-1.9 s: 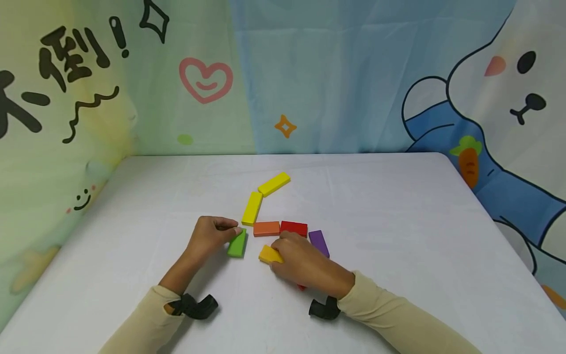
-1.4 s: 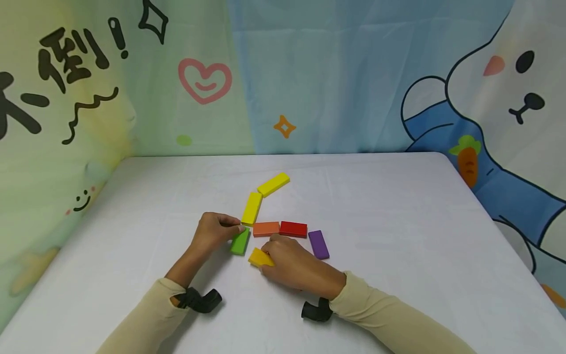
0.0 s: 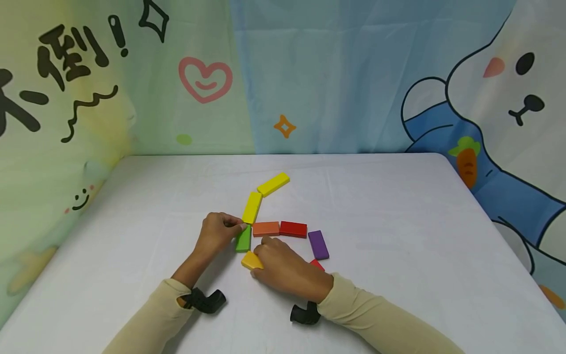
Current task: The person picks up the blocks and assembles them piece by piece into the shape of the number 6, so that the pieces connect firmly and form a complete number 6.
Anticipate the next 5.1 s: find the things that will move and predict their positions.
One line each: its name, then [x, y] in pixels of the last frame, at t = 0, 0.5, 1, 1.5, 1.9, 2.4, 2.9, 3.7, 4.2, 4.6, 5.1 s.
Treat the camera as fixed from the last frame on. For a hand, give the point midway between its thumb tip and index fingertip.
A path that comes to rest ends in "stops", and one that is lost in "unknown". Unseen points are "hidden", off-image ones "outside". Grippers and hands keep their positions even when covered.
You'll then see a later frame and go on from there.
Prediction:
red block: [313, 267] [313, 267] [313, 267] [313, 267] [313, 267] [313, 267] [313, 267] [313, 267] [311, 275] [311, 275] [304, 276]
right hand: [264, 264] [262, 265] [262, 263] [262, 263] [260, 262] [259, 263] [272, 257] [304, 272] [306, 278] [305, 279] [300, 278]

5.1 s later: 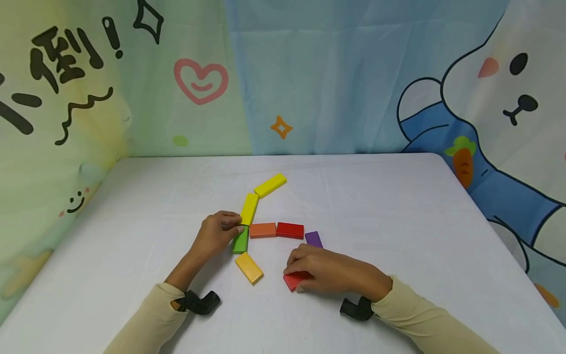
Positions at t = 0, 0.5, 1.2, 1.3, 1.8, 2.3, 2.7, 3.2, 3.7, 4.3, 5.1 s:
red block: [299, 277] [297, 276] [290, 277] [288, 278] [281, 279] [280, 279] stops
right hand: [297, 280] [297, 277] [289, 277] [288, 279] [282, 279] [279, 278] [278, 279] [274, 280] [280, 269] [310, 249] [319, 247]

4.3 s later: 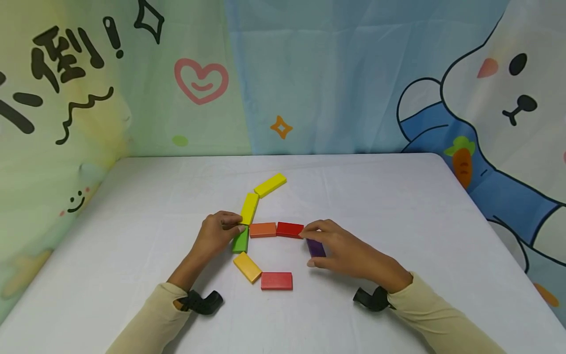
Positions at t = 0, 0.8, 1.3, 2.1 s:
purple block: [316, 246] [316, 247] [312, 249] [304, 258]

